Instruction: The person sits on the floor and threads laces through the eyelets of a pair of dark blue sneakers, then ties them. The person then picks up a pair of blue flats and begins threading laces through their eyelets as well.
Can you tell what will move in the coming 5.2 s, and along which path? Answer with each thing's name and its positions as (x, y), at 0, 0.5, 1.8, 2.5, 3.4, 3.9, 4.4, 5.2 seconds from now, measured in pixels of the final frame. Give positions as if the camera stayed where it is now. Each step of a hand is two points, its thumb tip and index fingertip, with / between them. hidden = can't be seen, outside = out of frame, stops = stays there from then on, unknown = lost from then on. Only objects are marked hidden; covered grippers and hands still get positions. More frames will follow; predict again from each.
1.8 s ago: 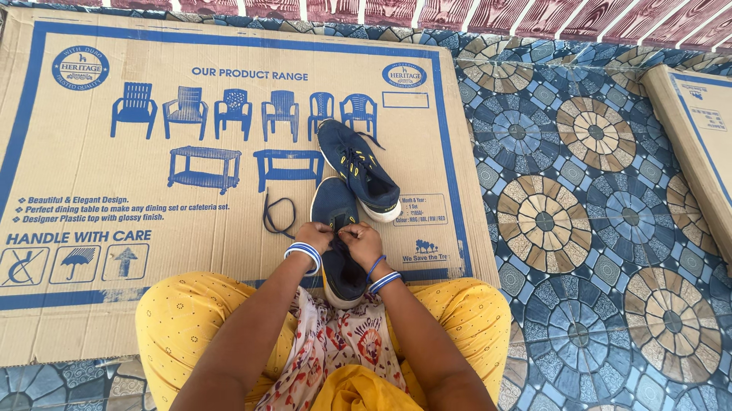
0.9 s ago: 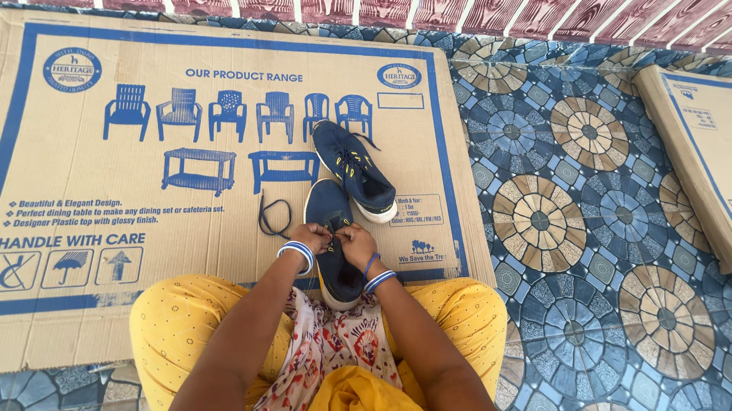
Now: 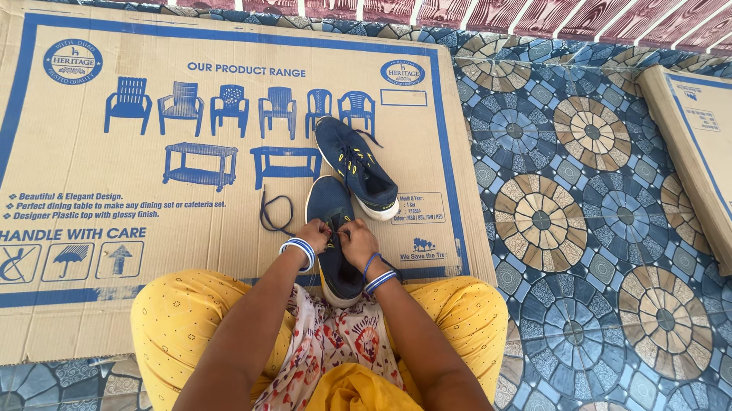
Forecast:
dark sneaker shoelace: (278, 215) (277, 215) (292, 204) (285, 208) (276, 212) (283, 206) (288, 210) (258, 216)
left hand: (330, 231)/(328, 233) (330, 229)/(325, 229) (277, 195)/(275, 194) (254, 175)/(253, 177) (323, 234)/(323, 228) (256, 186)/(251, 181) (292, 213)/(290, 201) (298, 217)/(294, 203)
right hand: (340, 233)/(342, 231) (339, 232)/(338, 227) (333, 240)/(335, 228) (367, 224)/(363, 218) (342, 250)/(355, 217) (347, 265)/(371, 222) (345, 264)/(364, 226) (345, 259)/(359, 240)

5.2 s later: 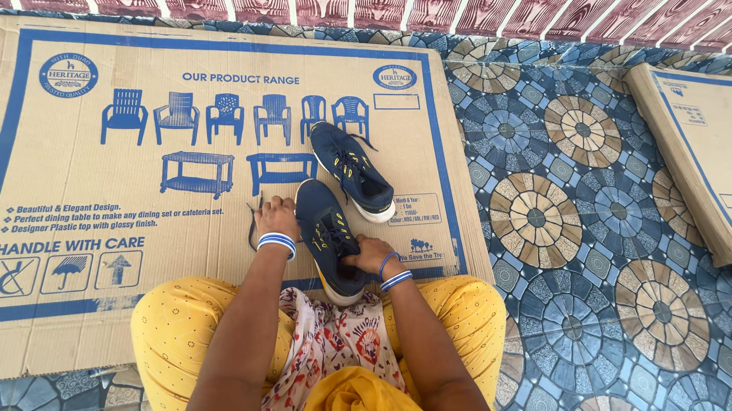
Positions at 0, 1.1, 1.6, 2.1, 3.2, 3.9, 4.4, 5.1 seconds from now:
dark sneaker shoelace: (256, 223) (272, 223) (272, 223) (264, 218) (241, 212) (236, 243) (237, 231) (256, 228)
left hand: (296, 222)/(291, 209) (322, 258)/(313, 252) (329, 242)/(336, 234) (300, 233)/(299, 230) (175, 163)/(176, 155) (56, 274)/(62, 261) (130, 180)/(130, 175) (335, 219)/(336, 220)
right hand: (344, 262)/(357, 243) (349, 251)/(357, 240) (348, 246)/(340, 233) (340, 251)/(344, 223) (363, 224)/(362, 222) (359, 228)/(360, 225) (347, 230)/(348, 229) (353, 223)/(350, 229)

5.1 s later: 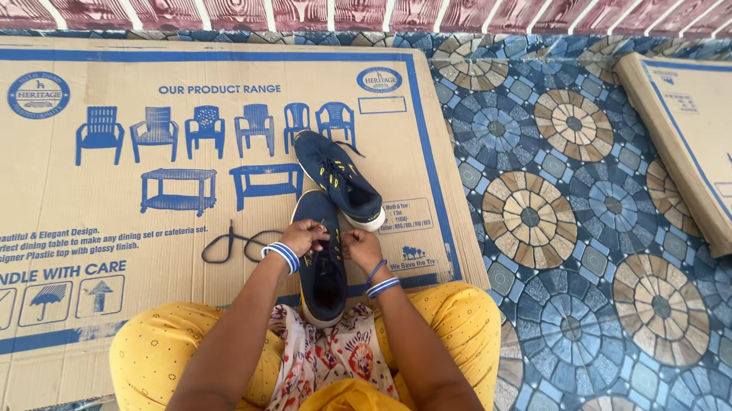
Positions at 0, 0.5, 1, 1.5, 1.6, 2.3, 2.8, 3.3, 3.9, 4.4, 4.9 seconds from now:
left hand: (323, 228)/(324, 230) (328, 237)/(330, 239) (324, 247)/(328, 245) (324, 242)/(323, 242) (323, 245)/(326, 244) (323, 251)/(329, 249) (323, 253)/(329, 250) (324, 250)/(329, 250) (326, 250)/(329, 247) (320, 254)/(324, 249) (317, 256)/(323, 250)
right hand: (341, 233)/(339, 239) (336, 234)/(341, 243) (334, 236)/(341, 250) (334, 235)/(340, 249) (334, 235)/(341, 249) (334, 237)/(339, 248) (333, 238)/(339, 248) (332, 239)/(337, 248) (333, 238)/(337, 248) (335, 241)/(334, 245) (334, 253)/(333, 246)

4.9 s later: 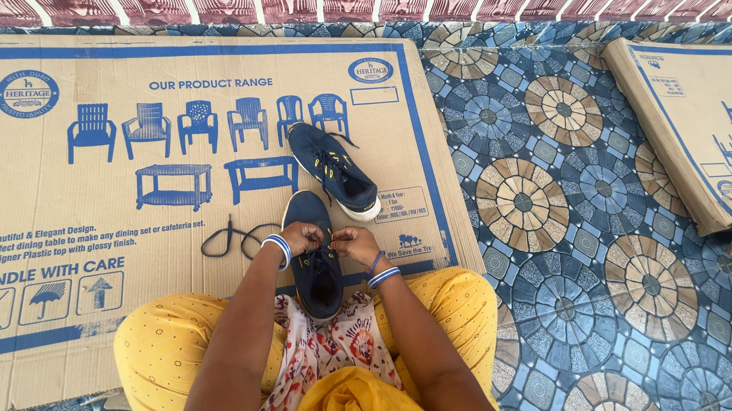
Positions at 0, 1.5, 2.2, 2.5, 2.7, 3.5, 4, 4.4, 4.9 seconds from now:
dark blue sneaker: (315, 256) (314, 254) (314, 255) (315, 255) (315, 254) (308, 196) (305, 203) (334, 219) (350, 217)
dark blue sneaker: (334, 171) (334, 171) (334, 171) (334, 171) (334, 171) (334, 171) (341, 184) (380, 195) (396, 198)
dark sneaker shoelace: (238, 240) (238, 249) (231, 255) (220, 255) (226, 249) (217, 266) stops
left hand: (316, 248)/(322, 242) (319, 242)/(320, 229) (326, 243)/(327, 233) (327, 256)/(325, 241) (326, 249)/(324, 238) (290, 203)/(270, 201) (311, 229)/(288, 210) (335, 246)/(321, 216) (350, 260)/(342, 231)
right hand: (332, 244)/(332, 238) (331, 244)/(331, 237) (331, 236)/(334, 234) (406, 207)/(403, 207) (478, 213)/(478, 212) (333, 218)/(341, 192) (308, 229)/(329, 212) (356, 241)/(358, 210) (372, 242)/(370, 208)

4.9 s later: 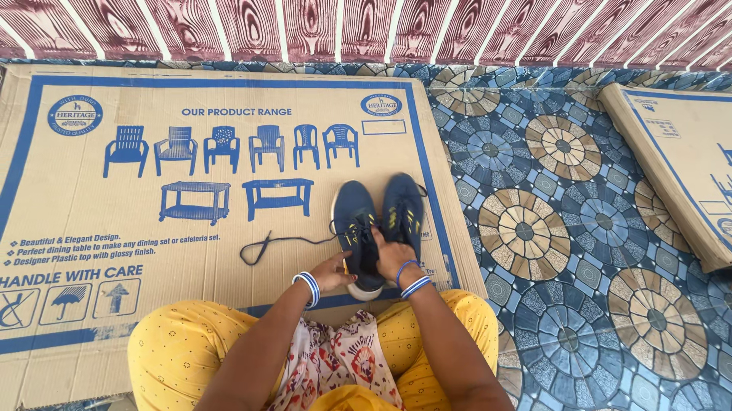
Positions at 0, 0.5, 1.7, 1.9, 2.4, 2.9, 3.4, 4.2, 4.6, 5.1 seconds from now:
dark blue sneaker: (357, 237) (355, 235) (506, 268) (520, 255) (615, 213) stops
dark blue sneaker: (401, 219) (392, 215) (548, 286) (559, 274) (659, 265) stops
blue patterned flat shoe: hidden hidden hidden hidden hidden hidden hidden hidden (601, 387) (586, 376)
left hand: (356, 278)/(349, 251) (352, 283)/(349, 249) (332, 284)/(329, 259) (331, 286)/(329, 260) (331, 285)/(329, 260) (331, 284)/(328, 259) (334, 284)/(329, 258) (526, 408)/(517, 399) outside/(533, 403) (533, 405)/(523, 397)
right hand: (377, 261)/(376, 229) (379, 295)/(378, 262) (501, 302)/(523, 293) (525, 286)/(543, 277) (608, 274)/(637, 269) (628, 382)/(653, 394) (625, 385)/(650, 389) (672, 336)/(655, 300) (679, 306)/(653, 275) (597, 351)/(609, 340)

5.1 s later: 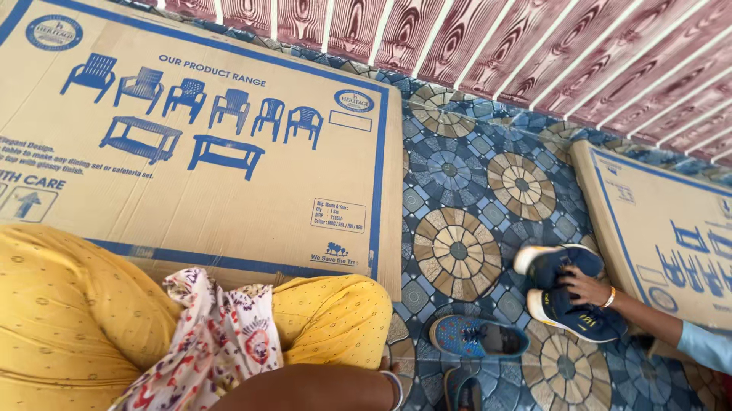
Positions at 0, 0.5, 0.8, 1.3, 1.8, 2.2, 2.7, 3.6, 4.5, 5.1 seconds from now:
blue patterned flat shoe: (462, 390) (427, 293) (317, 225) (295, 206) (235, 221) (246, 221) (230, 215) (219, 209) stops
blue patterned flat shoe: (478, 338) (478, 338) (478, 338) (451, 323) (454, 316) (298, 190) (257, 203) (203, 174) (206, 187) (207, 188)
left hand: (403, 409)/(398, 400) (406, 382)/(400, 374) (329, 322)/(326, 317) (266, 238)/(272, 223) (233, 236)/(225, 234) (240, 228)/(231, 226) (242, 237)/(232, 237) (254, 230)/(254, 224) (244, 226)/(250, 219) (246, 225)/(252, 218)
right hand: (486, 373)/(500, 365) (412, 299)/(417, 285) (399, 269)/(403, 261) (441, 308)/(477, 303) (443, 303)/(468, 306) (333, 214)/(342, 217) (300, 233)/(319, 225) (272, 212)/(273, 212) (308, 189)/(313, 187) (274, 209)/(278, 210)

